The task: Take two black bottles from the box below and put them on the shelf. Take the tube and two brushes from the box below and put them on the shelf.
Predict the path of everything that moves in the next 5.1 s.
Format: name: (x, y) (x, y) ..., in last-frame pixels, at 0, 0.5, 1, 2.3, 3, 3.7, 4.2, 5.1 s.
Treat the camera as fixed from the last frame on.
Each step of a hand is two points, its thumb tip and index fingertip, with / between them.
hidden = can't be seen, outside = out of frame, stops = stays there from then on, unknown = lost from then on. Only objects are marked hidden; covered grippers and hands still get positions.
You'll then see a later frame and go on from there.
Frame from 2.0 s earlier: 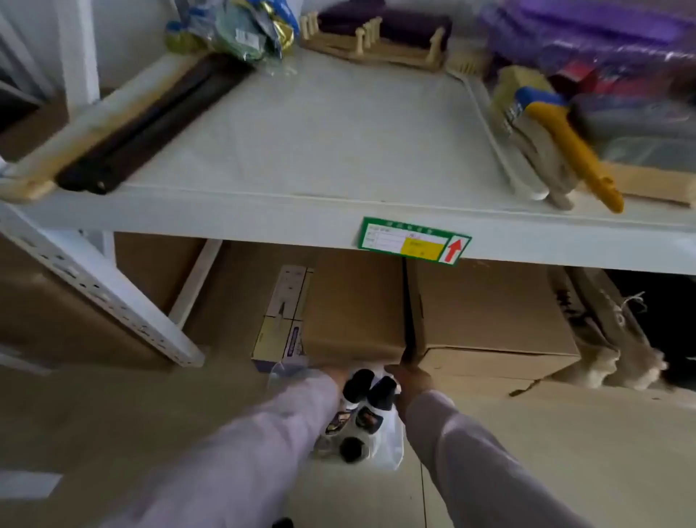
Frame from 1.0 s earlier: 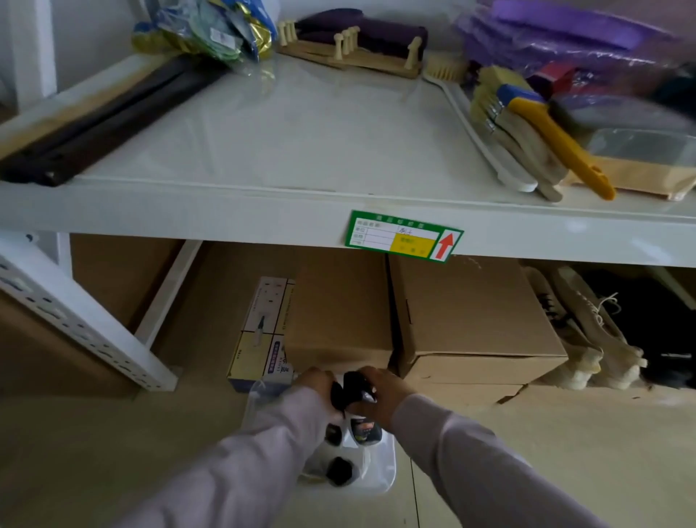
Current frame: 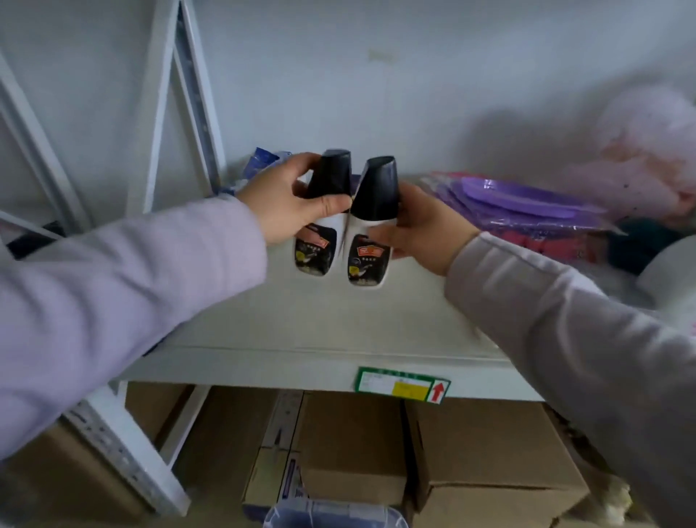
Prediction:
white shoe polish bottle with black cap: (373, 223) (364, 207) stops
white shoe polish bottle with black cap: hidden hidden hidden outside (375, 415) (407, 226) stops
black and yellow tube: hidden hidden hidden hidden (326, 442) (375, 246) (383, 242) (383, 242)
left hand: (361, 206)/(338, 167) (333, 231)/(325, 194) (352, 317)/(355, 312) outside (342, 446)/(335, 404) (379, 216)/(371, 198) (354, 235)/(344, 186) outside
right hand: (366, 236)/(366, 194) (355, 234)/(364, 208) (348, 299)/(353, 300) outside (364, 443)/(354, 387) (393, 215)/(402, 189) (417, 226)/(415, 195) (342, 527)/(324, 527)

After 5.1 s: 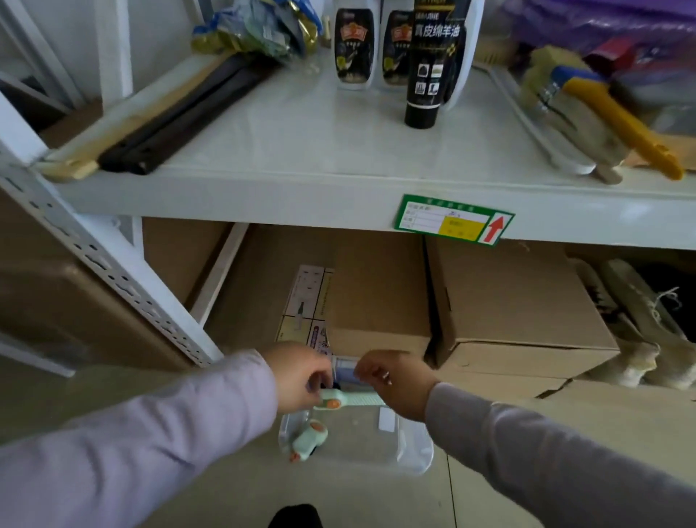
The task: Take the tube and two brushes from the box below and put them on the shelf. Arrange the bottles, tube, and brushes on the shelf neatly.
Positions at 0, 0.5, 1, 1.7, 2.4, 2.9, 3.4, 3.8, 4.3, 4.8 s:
white shoe polish bottle with black cap: (355, 35) (355, 35) (355, 35) (355, 35) (355, 35) (355, 35) (355, 35) (356, 39) (301, 32) hidden
white shoe polish bottle with black cap: (397, 35) (397, 35) (397, 35) (397, 35) (397, 35) (397, 35) (397, 35) (397, 35) (381, 33) (381, 22)
mint green brush with black bristles: (308, 442) hidden hidden (338, 209) (308, 102) (360, 113) (358, 131) stops
mint green brush with black bristles: (350, 400) hidden hidden (448, 216) (416, 101) (401, 115) (401, 121) stops

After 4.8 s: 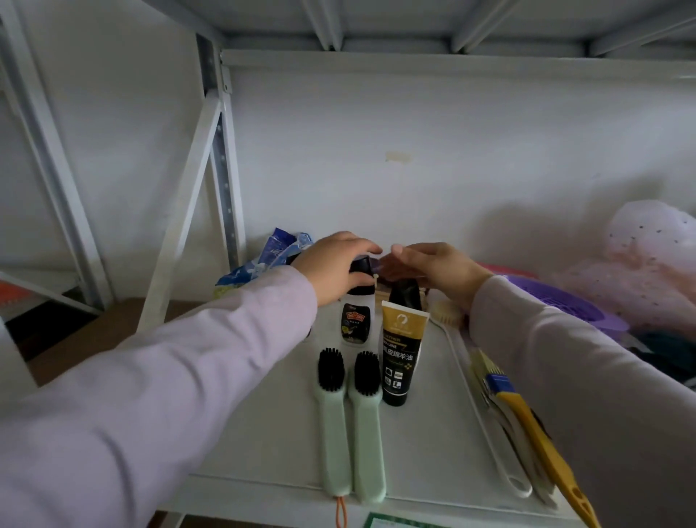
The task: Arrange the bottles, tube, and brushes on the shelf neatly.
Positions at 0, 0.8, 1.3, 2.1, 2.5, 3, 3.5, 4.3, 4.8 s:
white shoe polish bottle with black cap: (358, 303) (343, 300) stops
white shoe polish bottle with black cap: (406, 302) (389, 301) (390, 303) stops
black and yellow tube: (400, 353) (400, 353) (400, 353) (437, 327) stops
mint green brush with black bristles: (334, 422) (334, 422) (334, 422) (334, 422) (334, 422) (323, 419) (320, 417) (338, 408) (336, 405)
mint green brush with black bristles: (368, 427) (368, 427) (368, 427) (368, 427) (368, 427) (362, 423) (372, 415) stops
left hand: (373, 275)/(379, 247) (348, 269)/(358, 245) (353, 261)/(359, 246) (334, 354)/(352, 346) (329, 369)/(337, 355) (343, 430)/(323, 365) (341, 434)/(317, 364) (356, 427)/(330, 353) (358, 422)/(329, 356)
right hand: (387, 250)/(379, 266) (395, 292)/(380, 258) (405, 277)/(394, 268) (439, 341)/(437, 320) (464, 309)/(463, 284) (352, 426)/(370, 394) (360, 431)/(386, 426) (362, 427)/(388, 431) (360, 428)/(385, 417)

